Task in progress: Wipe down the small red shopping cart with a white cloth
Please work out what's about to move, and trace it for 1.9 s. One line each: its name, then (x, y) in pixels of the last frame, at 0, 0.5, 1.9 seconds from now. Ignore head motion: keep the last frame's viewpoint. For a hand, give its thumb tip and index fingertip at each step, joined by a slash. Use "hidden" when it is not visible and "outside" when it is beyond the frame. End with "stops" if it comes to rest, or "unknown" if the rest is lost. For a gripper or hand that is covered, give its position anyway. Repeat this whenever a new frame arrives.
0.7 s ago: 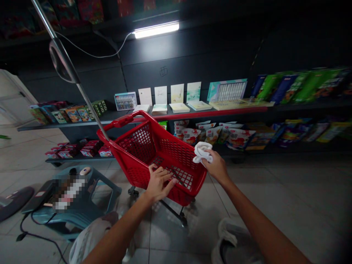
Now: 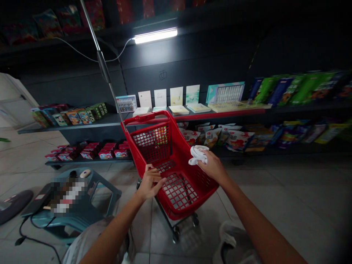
small red shopping cart: (169, 165) (168, 166) (170, 172)
white cloth: (198, 155) (194, 167) (160, 157)
left hand: (165, 178)/(156, 189) (150, 158)/(149, 152) (148, 164)/(147, 152)
right hand: (199, 160)/(198, 152) (195, 170)/(192, 161) (162, 158)/(159, 156)

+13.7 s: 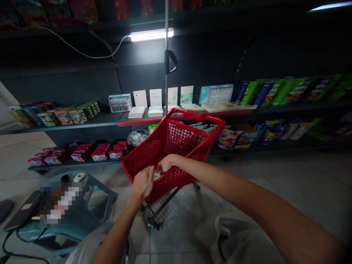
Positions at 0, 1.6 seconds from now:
small red shopping cart: (172, 154) (187, 149)
white cloth: (157, 175) (210, 157)
left hand: (153, 167)/(153, 177) (170, 168)/(165, 172)
right hand: (156, 166)/(158, 165) (204, 162)/(206, 159)

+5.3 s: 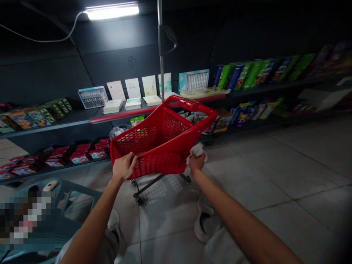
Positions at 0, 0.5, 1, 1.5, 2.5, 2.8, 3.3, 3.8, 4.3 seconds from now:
small red shopping cart: (161, 141) (160, 141) (157, 141) (153, 142) (143, 141) (139, 143) (135, 146) (137, 143) (139, 141)
white cloth: hidden hidden (201, 138) (195, 143) (186, 121) (155, 138) (153, 117) (167, 107) (172, 135)
left hand: (137, 158)/(135, 160) (133, 158)/(133, 160) (126, 153)/(126, 158) (121, 150)/(119, 156) (156, 157)/(151, 140) (153, 155)/(148, 147) (145, 159)/(138, 154) (140, 160)/(135, 155) (140, 157)/(135, 151)

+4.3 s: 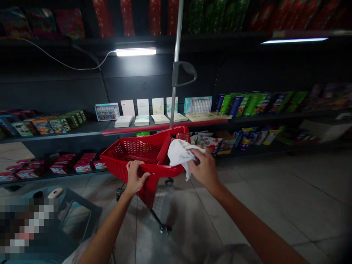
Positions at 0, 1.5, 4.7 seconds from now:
small red shopping cart: (149, 157) (147, 153) (144, 164)
white cloth: (180, 155) (161, 162) (131, 169)
left hand: (149, 172)/(144, 166) (145, 165)/(146, 163) (130, 179)/(128, 183)
right hand: (192, 156)/(186, 149) (172, 164)/(165, 158) (130, 181)/(123, 171)

